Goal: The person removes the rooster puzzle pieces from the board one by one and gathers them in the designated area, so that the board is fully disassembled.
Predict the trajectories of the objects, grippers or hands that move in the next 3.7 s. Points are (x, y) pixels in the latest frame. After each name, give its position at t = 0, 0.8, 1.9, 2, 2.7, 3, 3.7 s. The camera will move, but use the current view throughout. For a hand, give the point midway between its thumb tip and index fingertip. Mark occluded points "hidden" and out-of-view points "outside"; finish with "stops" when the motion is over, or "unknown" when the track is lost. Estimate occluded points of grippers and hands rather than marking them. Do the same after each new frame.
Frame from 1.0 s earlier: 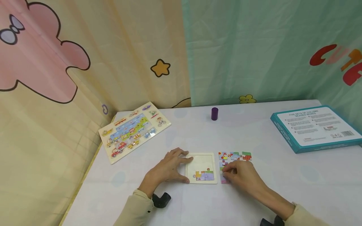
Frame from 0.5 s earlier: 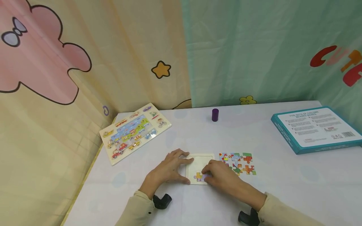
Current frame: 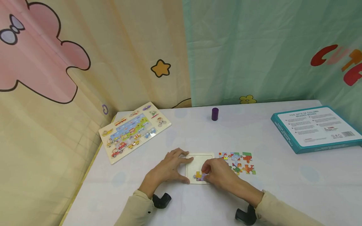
yellow and lavender jigsaw piece: (199, 176) (225, 178) (239, 180) (239, 180) hidden hidden (239, 180)
green and lavender jigsaw piece: (209, 176) (209, 176) (209, 176) (209, 176) (209, 176) (209, 176) (255, 180)
right hand: (203, 177) (230, 180) (242, 181) (242, 180) (211, 176) (212, 175) (257, 177)

